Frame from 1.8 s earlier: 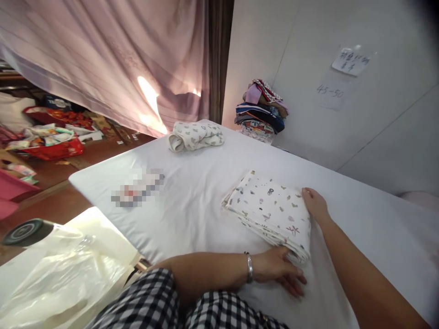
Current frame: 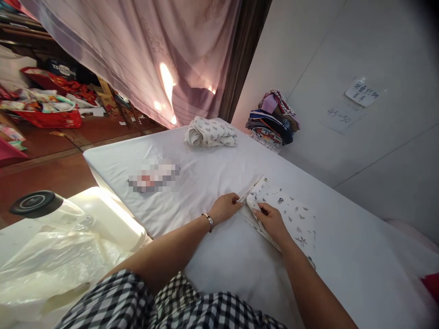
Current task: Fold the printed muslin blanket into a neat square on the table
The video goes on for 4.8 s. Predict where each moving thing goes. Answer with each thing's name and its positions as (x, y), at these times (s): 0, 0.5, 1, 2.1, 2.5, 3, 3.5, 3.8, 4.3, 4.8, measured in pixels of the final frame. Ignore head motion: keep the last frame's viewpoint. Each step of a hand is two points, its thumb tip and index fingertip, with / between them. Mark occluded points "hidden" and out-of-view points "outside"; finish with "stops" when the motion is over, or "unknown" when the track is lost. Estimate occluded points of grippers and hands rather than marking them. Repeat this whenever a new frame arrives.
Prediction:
white printed muslin blanket: (287, 212) (285, 212) (280, 210) (281, 214) (279, 217) (280, 217) (280, 217) (282, 218) stops
left hand: (244, 204)/(241, 201) (240, 198)/(240, 202) (243, 201)/(240, 202) (245, 201)/(240, 200) (244, 200)/(240, 200) (246, 201)/(241, 195) (302, 304)/(302, 283) (305, 307)/(304, 281) (299, 308)/(304, 289) (278, 274)/(284, 263)
right hand: (255, 209)/(253, 208) (244, 209)/(242, 206) (266, 233)/(262, 221) (316, 265)/(310, 259) (315, 275)/(310, 266) (308, 277)/(304, 271) (310, 279)/(306, 271) (315, 281)/(309, 274) (304, 289)/(307, 276) (302, 280)/(305, 272)

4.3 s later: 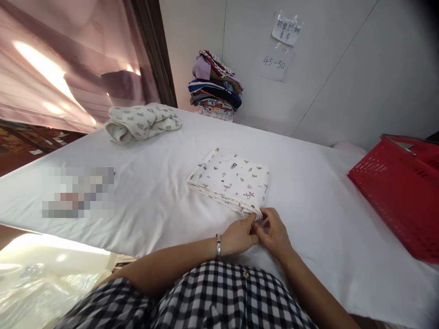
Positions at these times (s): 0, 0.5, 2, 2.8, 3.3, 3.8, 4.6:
left hand: (256, 237)/(260, 222) (235, 223)/(241, 212) (203, 192)/(207, 183) (203, 192)/(208, 184) (203, 194)/(208, 185) (203, 194)/(208, 185) (196, 194)/(205, 184)
right hand: (258, 222)/(259, 212) (256, 217)/(259, 210) (271, 209)/(269, 196) (271, 209)/(268, 191) (271, 208)/(268, 192) (270, 208)/(268, 188) (263, 217)/(257, 201)

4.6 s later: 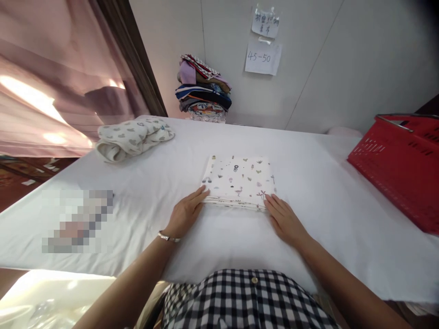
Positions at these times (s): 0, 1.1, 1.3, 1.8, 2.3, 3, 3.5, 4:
white printed muslin blanket: (238, 181) (235, 182) (236, 182) (236, 182) (237, 183) (232, 172) stops
left hand: (201, 204)/(209, 192) (216, 194)/(218, 192) (212, 174)/(206, 168) (215, 166)/(206, 161) (215, 159)/(205, 161) (214, 166)/(205, 156) (224, 189)/(223, 177) (265, 196)/(267, 184)
right hand: (272, 216)/(263, 201) (254, 201)/(251, 185) (247, 201)/(246, 187) (257, 182)/(257, 173) (262, 163)/(271, 157) (266, 173)/(269, 167) (272, 196)/(268, 189) (272, 194)/(267, 189)

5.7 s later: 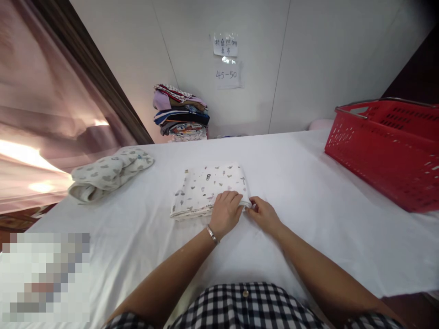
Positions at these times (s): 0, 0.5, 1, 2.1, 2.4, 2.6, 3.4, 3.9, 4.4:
white printed muslin blanket: (209, 190) (210, 191) (209, 191) (218, 200) (224, 198) (230, 199) (223, 203) (222, 206) (225, 203)
left hand: (241, 207)/(243, 199) (249, 222)/(249, 212) (249, 206)/(248, 211) (243, 234)/(246, 246) (245, 235)/(246, 251) (252, 238)/(253, 249) (264, 262)/(265, 245) (184, 208)/(182, 212) (180, 208)/(180, 208)
right hand: (249, 209)/(248, 203) (248, 210)/(247, 206) (248, 212)/(244, 205) (245, 178)/(256, 172) (250, 179)/(257, 168) (255, 182)/(261, 173) (227, 207)/(224, 197) (245, 200)/(244, 190) (257, 209)/(262, 197)

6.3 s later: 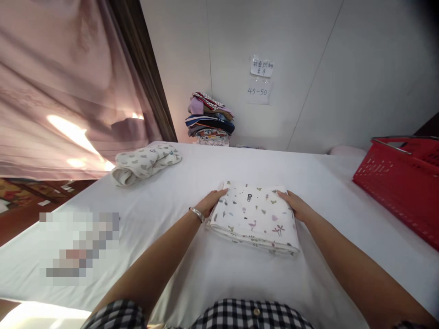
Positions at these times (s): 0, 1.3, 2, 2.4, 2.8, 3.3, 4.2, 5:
left hand: (229, 190)/(229, 196) (215, 233)/(227, 227) (223, 234)/(227, 225) (215, 191)/(212, 190) (214, 193)/(212, 193) (216, 192)/(216, 193) (220, 203)/(212, 193) (215, 203)/(213, 199)
right hand: (277, 192)/(277, 190) (296, 239)/(284, 229) (274, 227)/(272, 210) (263, 204)/(264, 191) (258, 206)/(258, 195) (258, 197)/(260, 186) (282, 199)/(283, 192) (280, 205)/(277, 204)

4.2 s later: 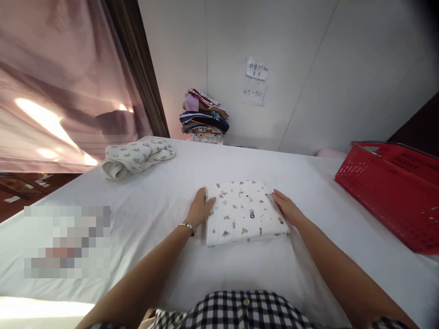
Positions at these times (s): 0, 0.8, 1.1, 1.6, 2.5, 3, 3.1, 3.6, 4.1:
white printed muslin blanket: (243, 211) (240, 204) (228, 201) (229, 200) (229, 201) (229, 205) (229, 205) (229, 206) (228, 209)
left hand: (214, 197)/(207, 188) (210, 197)/(208, 194) (202, 193)/(197, 192) (203, 194)/(197, 193) (202, 196)/(199, 193) stops
right hand: (273, 194)/(274, 189) (271, 199)/(268, 199) (262, 203)/(263, 197) (262, 229)/(260, 208) (269, 229)/(267, 212) (261, 230)/(256, 208) (250, 227)/(247, 205) (234, 206)/(235, 189) (222, 186)/(224, 178)

